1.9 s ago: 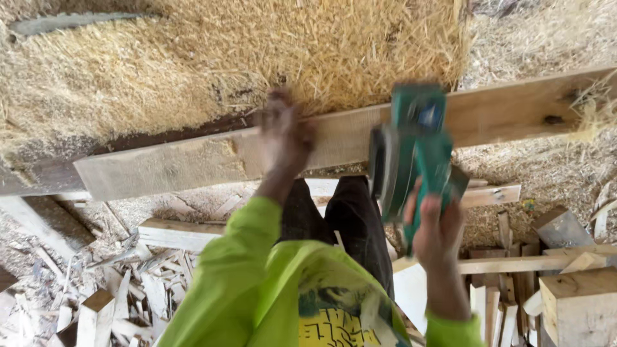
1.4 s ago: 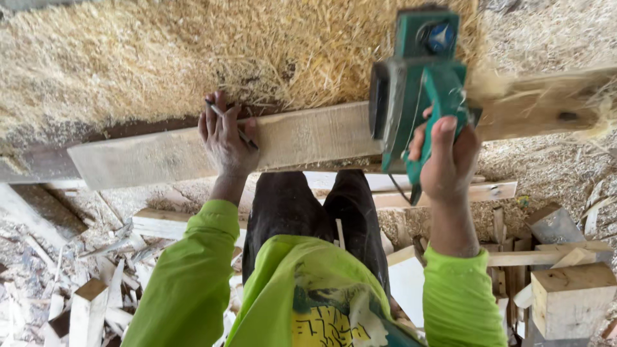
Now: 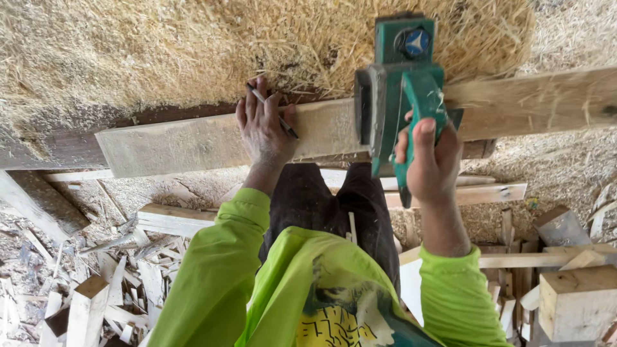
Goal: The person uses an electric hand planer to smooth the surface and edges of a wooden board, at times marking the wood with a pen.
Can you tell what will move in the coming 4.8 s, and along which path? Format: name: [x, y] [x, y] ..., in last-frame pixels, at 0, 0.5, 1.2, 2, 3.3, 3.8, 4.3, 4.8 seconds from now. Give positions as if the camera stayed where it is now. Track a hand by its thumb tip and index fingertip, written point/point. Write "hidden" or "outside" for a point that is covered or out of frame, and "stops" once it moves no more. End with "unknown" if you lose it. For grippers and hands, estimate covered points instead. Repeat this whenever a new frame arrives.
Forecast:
green electric hand planer: [405, 101] [369, 170] [358, 177] [315, 131] [400, 174] [408, 109] [364, 179] [345, 186]
long wooden board: [355, 125] [351, 129] [342, 132] [344, 124] [371, 126] [358, 130] [356, 128] [342, 132]
black and white pen: [272, 110] [275, 113] [277, 118] [176, 124] [179, 127] stops
left hand: [289, 107]/[278, 100] [290, 109]/[282, 99] [290, 112]/[282, 101] [195, 119]/[190, 106] [193, 117]/[187, 111] [194, 117]/[190, 110] [195, 117]/[189, 111] [198, 121]/[191, 114]
right hand: [424, 138]/[405, 138] [385, 210]/[372, 195] [373, 215]/[362, 200] [334, 172]/[328, 167] [414, 221]/[399, 203] [425, 148]/[404, 139] [374, 224]/[364, 206] [357, 230]/[350, 212]

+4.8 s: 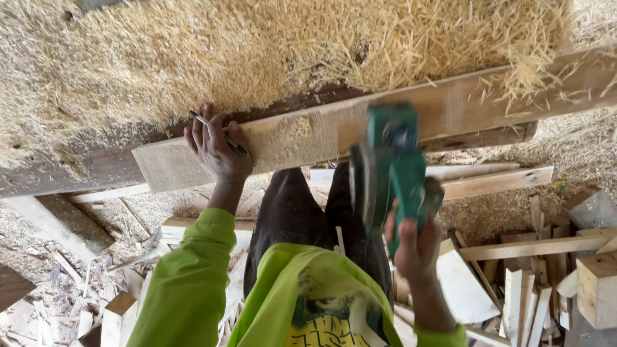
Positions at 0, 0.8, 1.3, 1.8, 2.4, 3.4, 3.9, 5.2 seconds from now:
green electric hand planer: [391, 173] [347, 189] [335, 177] [321, 109] [301, 125] [478, 247] [402, 179] [485, 270]
long wooden board: [376, 120] [368, 118] [372, 119] [360, 120] [378, 115] [445, 103] [409, 111] [427, 107]
black and white pen: [218, 132] [216, 130] [197, 131] [179, 131] [176, 137] [220, 138] [242, 139] [379, 86]
left hand: [232, 122]/[224, 116] [231, 120]/[223, 113] [213, 124]/[205, 114] [189, 127]/[184, 116] [187, 130]/[184, 120] [333, 164]/[311, 93] [275, 168]/[248, 110] [381, 152]/[377, 86]
right hand: [411, 217]/[396, 200] [363, 238]/[354, 218] [350, 224]/[341, 205] [339, 147]/[330, 141] [315, 164]/[311, 162] [484, 275]/[465, 281] [420, 225]/[407, 217] [540, 295]/[504, 272]

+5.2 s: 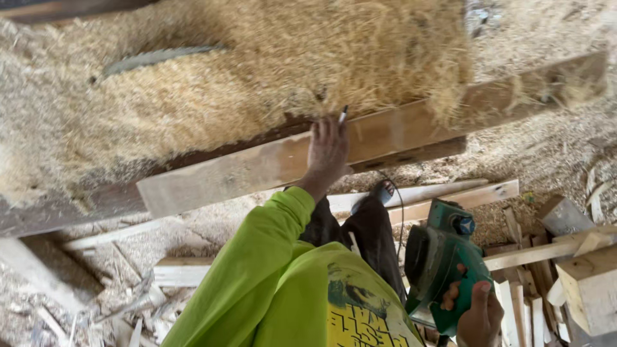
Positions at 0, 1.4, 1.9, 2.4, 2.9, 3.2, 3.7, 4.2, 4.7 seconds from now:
green electric hand planer: [445, 265] hidden hidden hidden [598, 92] [521, 143] [403, 154] [306, 147] [475, 164]
long wooden board: [381, 133] [256, 208] [189, 170] [257, 162] [342, 147] [364, 147] [318, 139] [352, 131] [345, 130]
black and white pen: [341, 120] [258, 259] hidden hidden hidden [418, 189] [417, 185] [416, 181] [415, 177]
left hand: [350, 172]/[340, 119] [308, 227]/[285, 244] [198, 157]/[195, 174] [343, 187]/[352, 186] [389, 167]/[402, 168] [392, 181]/[407, 164] [425, 166]/[420, 162] [423, 162]/[421, 158] [400, 176]/[416, 157]

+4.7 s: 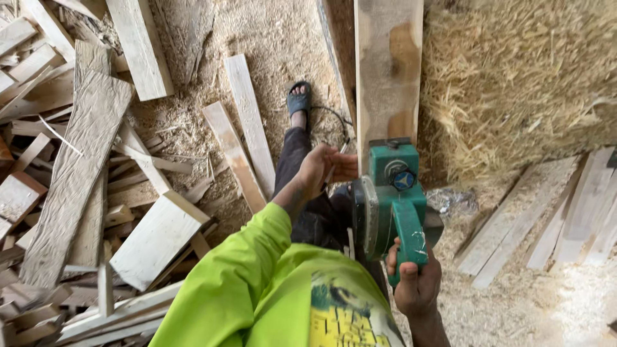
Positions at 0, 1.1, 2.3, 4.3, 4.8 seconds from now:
green electric hand planer: [393, 207] [383, 200] outside hidden [421, 150]
long wooden board: [389, 67] [396, 70] [398, 57] [394, 31] [394, 31]
left hand: [334, 148]/[358, 161] [337, 150]/[357, 164] [343, 148]/[362, 165] [321, 147]/[335, 158] [329, 150]/[342, 157]
right hand: [411, 255]/[398, 232] [401, 250]/[389, 228] outside unknown

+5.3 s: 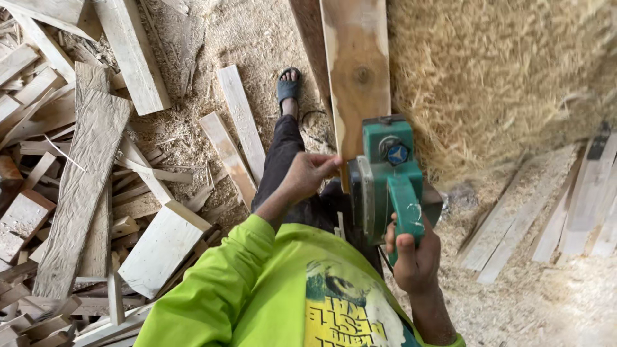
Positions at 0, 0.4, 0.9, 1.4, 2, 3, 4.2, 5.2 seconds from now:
green electric hand planer: [390, 183] [382, 47] outside [390, 134] [368, 98] [397, 172] outside outside
long wooden board: [357, 67] [353, 6] [361, 14] [357, 38] [361, 12] [358, 44] outside outside
black and white pen: hidden hidden [328, 144] hidden hidden [325, 139] [324, 132] [249, 70]
left hand: [339, 160]/[343, 163] [342, 162]/[341, 162] [343, 163]/[342, 162] [331, 148]/[343, 158] [325, 157]/[342, 161] [330, 148]/[341, 157] [343, 161]/[331, 156] [270, 75]/[269, 85]
right hand: [409, 235]/[397, 215] [414, 48]/[396, 63] outside [416, 170]/[399, 164] [391, 123]/[378, 123] [414, 212]/[401, 202] outside outside

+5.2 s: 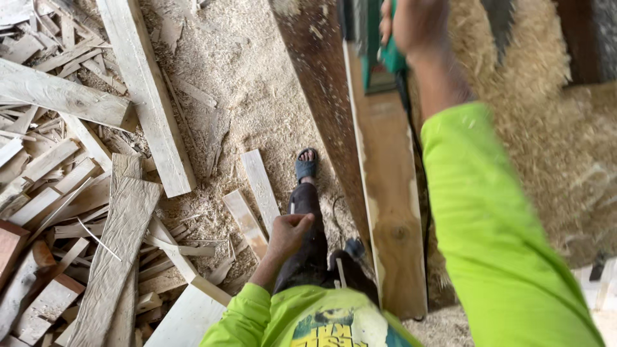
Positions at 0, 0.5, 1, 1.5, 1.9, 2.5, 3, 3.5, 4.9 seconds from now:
green electric hand planer: [376, 29] [439, 328] [518, 331] [516, 297] [515, 293] [513, 294] [518, 303] outside outside
long wooden board: [384, 140] [384, 140] [374, 190] [362, 198] [365, 195] [354, 185] [371, 197] [380, 213] [373, 108]
black and white pen: [292, 209] [335, 265] hidden hidden hidden hidden hidden [344, 303] [422, 194]
left hand: [311, 216]/[308, 218] [353, 269]/[353, 276] [373, 311]/[353, 315] [365, 319]/[347, 307] [357, 321]/[349, 310] [350, 301]/[334, 290] [349, 276]/[343, 282] [338, 268]/[366, 286] [419, 207]/[433, 199]
right hand: outside/[394, 11] outside [543, 345]/[520, 322] [549, 311]/[526, 290] [549, 308]/[525, 290] [552, 308]/[527, 289] [557, 326]/[531, 302] outside outside

